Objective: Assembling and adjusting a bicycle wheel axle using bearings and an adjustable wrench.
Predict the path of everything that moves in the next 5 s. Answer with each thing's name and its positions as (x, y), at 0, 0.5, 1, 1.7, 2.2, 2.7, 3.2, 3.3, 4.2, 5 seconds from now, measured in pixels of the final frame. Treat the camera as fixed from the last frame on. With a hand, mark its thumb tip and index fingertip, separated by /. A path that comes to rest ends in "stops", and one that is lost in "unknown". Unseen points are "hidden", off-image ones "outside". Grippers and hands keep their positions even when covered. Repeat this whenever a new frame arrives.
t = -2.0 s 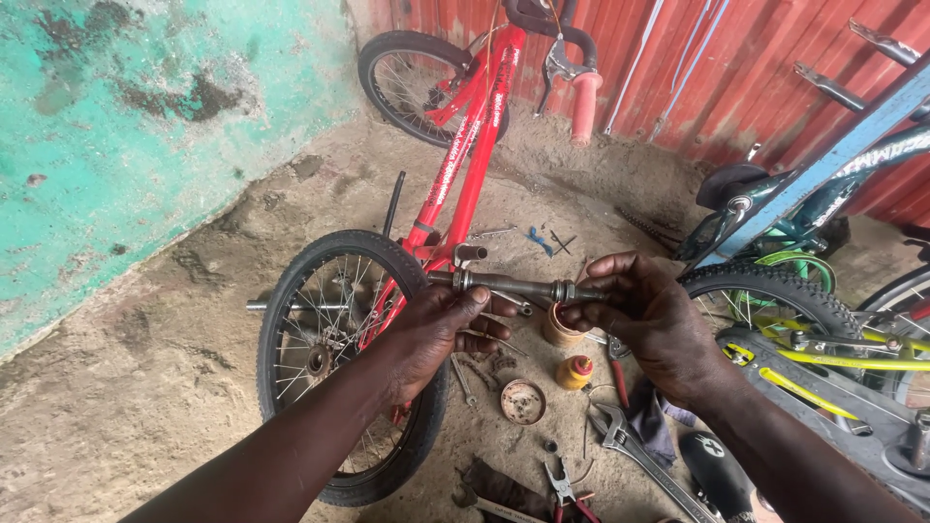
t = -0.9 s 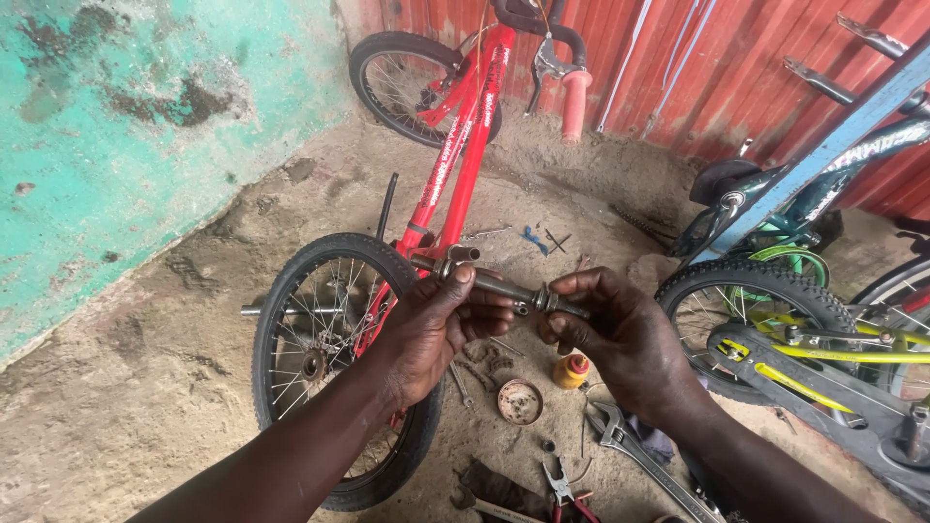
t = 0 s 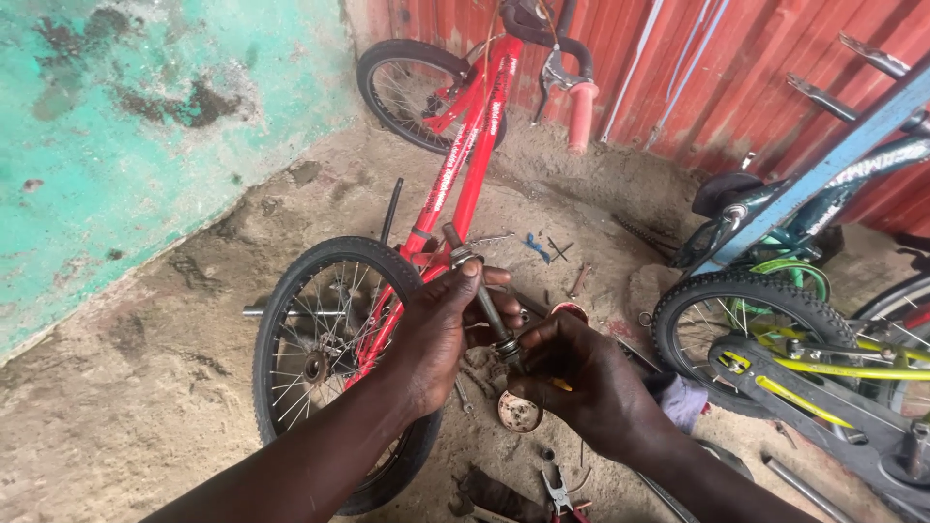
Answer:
steel axle with bearing cones: (487, 305) (481, 336) (499, 312) (508, 314) (510, 355) (488, 370) (509, 371) stops
left hand: (472, 265)/(504, 278) (492, 296)/(510, 312) (504, 294)/(513, 303) (506, 337)/(516, 337) (501, 372)/(501, 377) (490, 316)/(515, 352) (500, 381)/(516, 377) (498, 380)/(494, 394) (498, 379)/(503, 373) (504, 378)/(503, 380)
right hand: (518, 394)/(523, 354) (534, 374)/(531, 372) (521, 365)/(498, 385) (551, 346)/(564, 270) (539, 374)/(530, 344) (551, 379)/(535, 349) (539, 385)/(529, 355) (542, 386)/(530, 357) (538, 389)/(528, 353) (519, 384)/(509, 384)

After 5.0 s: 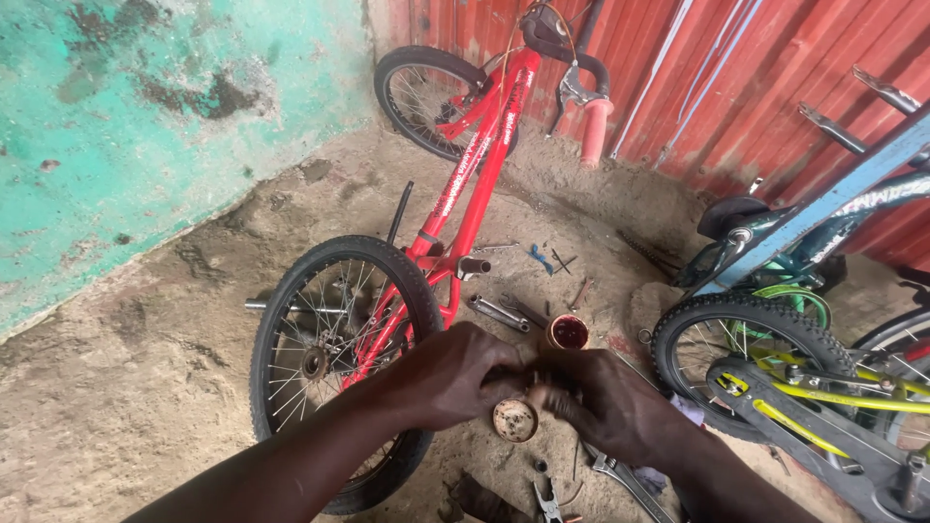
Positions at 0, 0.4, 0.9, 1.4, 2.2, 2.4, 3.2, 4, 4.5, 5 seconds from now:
left hand: (511, 389)/(510, 391) (513, 390)/(500, 386) (525, 385)/(505, 388) (520, 383)/(519, 368) (506, 388)/(502, 394) (509, 390)/(511, 376) (504, 376)/(525, 373) (521, 398)/(521, 381) (505, 376)/(511, 364) (514, 388)/(525, 379)
right hand: (529, 395)/(516, 395) (541, 400)/(539, 362) (558, 360)/(569, 425) (553, 378)/(556, 411) (551, 377)/(542, 408) (539, 406)/(535, 366) (544, 394)/(544, 384) (541, 396)/(567, 422) (552, 400)/(541, 348) (549, 396)/(540, 370)

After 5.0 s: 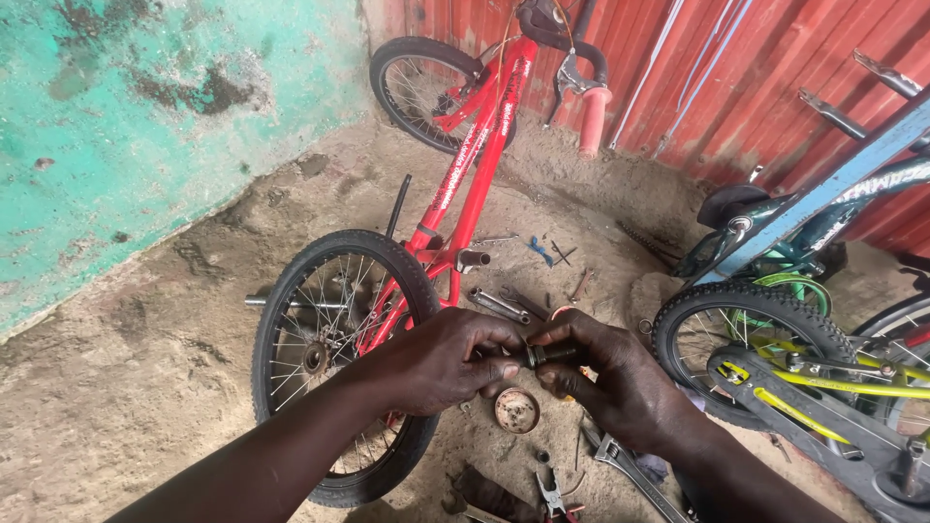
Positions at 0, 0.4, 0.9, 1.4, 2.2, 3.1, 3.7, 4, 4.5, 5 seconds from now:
steel axle with bearing cones: (514, 359) (520, 350) (500, 329) (531, 292) (534, 289) (537, 291) (504, 310) (538, 307) (529, 346) (532, 372)
left hand: (512, 376)/(522, 367) (511, 373)/(525, 372) (494, 296)/(508, 301) (493, 302)/(507, 274) (496, 302)/(511, 285) (492, 305)/(502, 307) (489, 282)/(526, 279) (513, 332)/(508, 333) (494, 343)/(518, 335) (508, 387)/(497, 395)
right hand: (546, 383)/(537, 357) (549, 359)/(541, 348) (543, 360)/(515, 401) (586, 327)/(578, 304) (607, 319)/(622, 289) (607, 320)/(620, 286) (547, 391)/(567, 361) (574, 327)/(565, 322) (547, 347)/(542, 339) (542, 396)/(533, 367)

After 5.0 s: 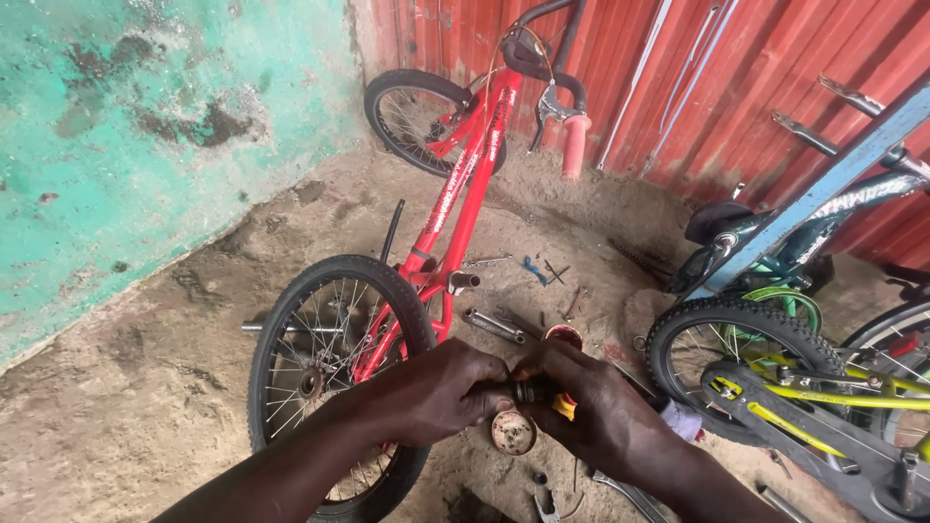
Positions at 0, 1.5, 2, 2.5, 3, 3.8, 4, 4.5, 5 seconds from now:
steel axle with bearing cones: (520, 391) (519, 378) (499, 453) (477, 456) (485, 457) stops
silver combination wrench: hidden hidden outside (515, 484) stops
left hand: (497, 406)/(487, 414) (500, 392)/(494, 397) (489, 469)/(483, 473) (477, 476)/(480, 470) (485, 469)/(495, 468) (485, 465)/(490, 462) (480, 473)/(493, 469) stops
right hand: (530, 414)/(520, 385) (527, 398)/(536, 391) (526, 512)/(525, 512) (542, 519)/(543, 505) outside/(530, 499) (544, 517)/(527, 497) stops

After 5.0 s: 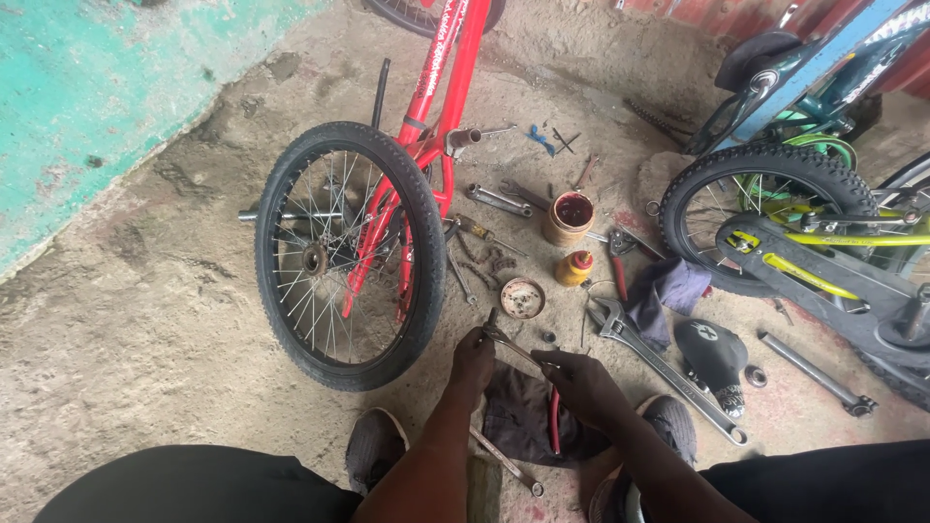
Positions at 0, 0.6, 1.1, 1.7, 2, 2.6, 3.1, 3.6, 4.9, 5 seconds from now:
steel axle with bearing cones: (490, 325) (512, 313) (524, 333) (527, 290) (536, 260) (548, 199) (554, 198) (567, 193) (581, 211) (581, 210)
silver combination wrench: (520, 352) (539, 338) (526, 414) (525, 387) (540, 364) (501, 337) (496, 352) (512, 359) (476, 369) (478, 369)
large adjustable wrench: (663, 368) (663, 368) (687, 362) (612, 278) (650, 246) (689, 251) (656, 309) (655, 306) (682, 323) (680, 323)
left hand: (490, 343)/(500, 336) (517, 329)/(528, 320) (520, 334)/(523, 326) (532, 291)/(536, 278) (537, 266)/(544, 257) (524, 215)/(563, 194) (523, 222)/(568, 188) (529, 214)/(566, 190) (545, 208)/(582, 223) (545, 212)/(583, 215)
right hand: (551, 375)/(535, 357) (557, 360)/(549, 346) (595, 344)/(602, 322) (595, 287)/(613, 252) (629, 245)/(629, 220) (657, 234)/(635, 233) (616, 305)/(595, 256) (616, 304)/(597, 245) (627, 280)/(595, 290) (636, 277)/(598, 288)

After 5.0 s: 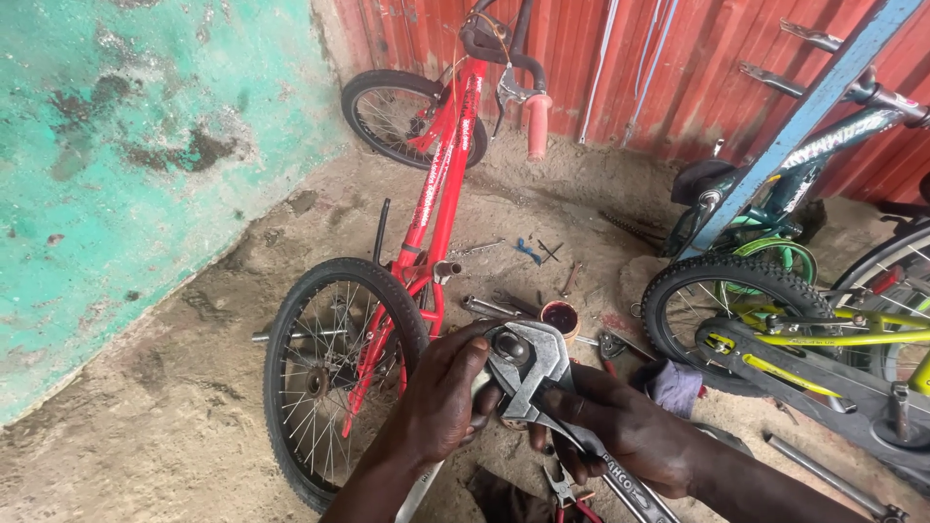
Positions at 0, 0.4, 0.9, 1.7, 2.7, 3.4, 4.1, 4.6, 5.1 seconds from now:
steel axle with bearing cones: (510, 346) (511, 350) (514, 352) (514, 350) (505, 347) (462, 340) (503, 371) (512, 365) (513, 348)
silver combination wrench: (427, 479) (435, 483) (435, 490) (436, 495) (497, 498) (474, 485) hidden hidden (478, 382)
large adjustable wrench: (581, 436) (578, 441) (573, 440) (573, 441) (535, 440) (529, 443) (555, 450) (551, 442) (555, 425)
left hand: (483, 349)/(513, 349) (486, 348)/(517, 349) (490, 349)/(520, 346) (489, 350)/(524, 344) (495, 361)/(521, 347) (474, 332)/(488, 347) (497, 355)/(463, 389) (512, 350)/(493, 355) (498, 390)/(481, 337)
right hand: (554, 397)/(532, 405) (548, 386)/(532, 403) (547, 394)/(525, 393) (545, 392)/(534, 401) (530, 406)/(511, 397) (534, 413)/(518, 407) (542, 420)/(519, 417) (535, 399)/(523, 410) (544, 379)/(528, 394)

